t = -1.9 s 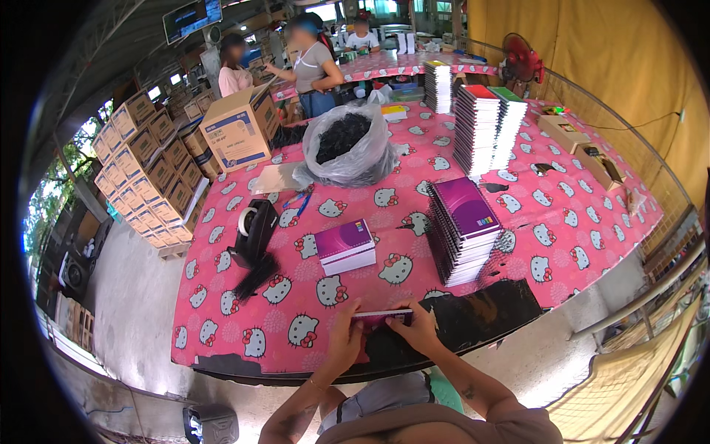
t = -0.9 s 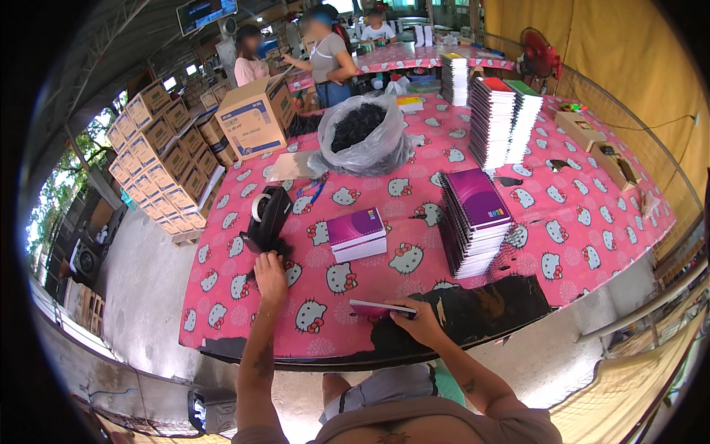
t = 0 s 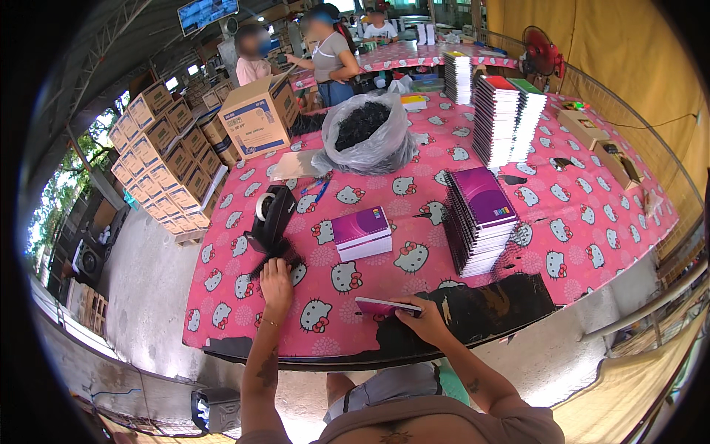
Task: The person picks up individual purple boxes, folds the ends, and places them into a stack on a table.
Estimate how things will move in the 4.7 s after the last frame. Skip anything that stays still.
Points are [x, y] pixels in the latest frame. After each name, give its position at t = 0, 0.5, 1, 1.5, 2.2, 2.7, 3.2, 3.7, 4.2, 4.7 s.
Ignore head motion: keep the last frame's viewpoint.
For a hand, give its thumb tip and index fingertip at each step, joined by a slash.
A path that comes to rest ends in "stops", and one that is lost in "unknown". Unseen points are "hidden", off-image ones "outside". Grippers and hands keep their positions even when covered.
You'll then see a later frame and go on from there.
left hand: [288, 266]/[283, 260] [295, 272]/[294, 265] [341, 305]/[346, 282] [370, 317]/[373, 291] [372, 319]/[372, 291] [373, 319]/[372, 291] [374, 319]/[372, 291] [373, 319]/[373, 290] [374, 319]/[372, 290] [357, 307]/[353, 286]

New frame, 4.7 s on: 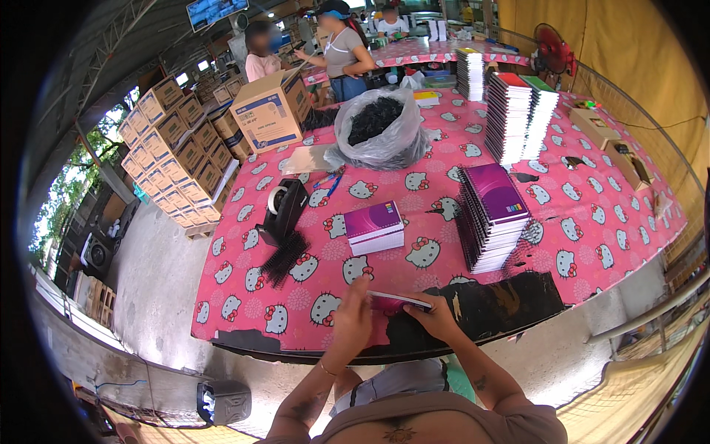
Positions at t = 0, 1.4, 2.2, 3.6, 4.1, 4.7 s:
black spiral binding coil: hidden [353, 286] [356, 295] [357, 288] [367, 289] [375, 291]
left hand: [370, 301]/[366, 279] [358, 290]/[357, 280] [362, 302]/[362, 291] [385, 306]/[362, 269] [380, 311]/[370, 276] [396, 317]/[377, 277]
right hand: [407, 308]/[401, 295] [407, 299]/[403, 285] [403, 311]/[396, 296] [397, 310]/[392, 296] [398, 309]/[393, 294] [389, 311]/[384, 295]

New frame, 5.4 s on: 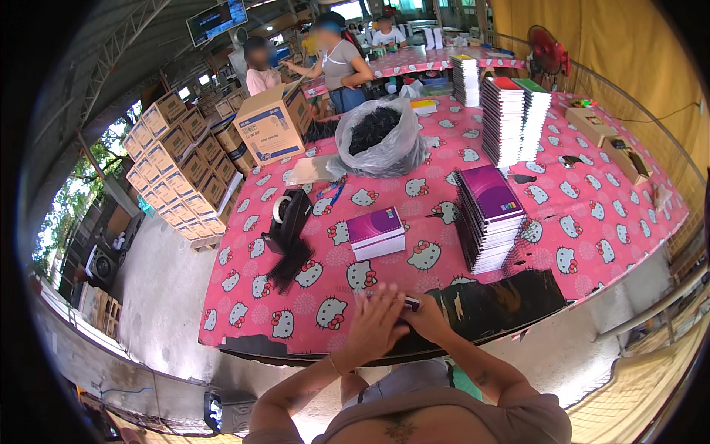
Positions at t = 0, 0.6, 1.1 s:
left hand: [408, 331]/[398, 294] [411, 341]/[404, 307] [401, 309]/[401, 296]

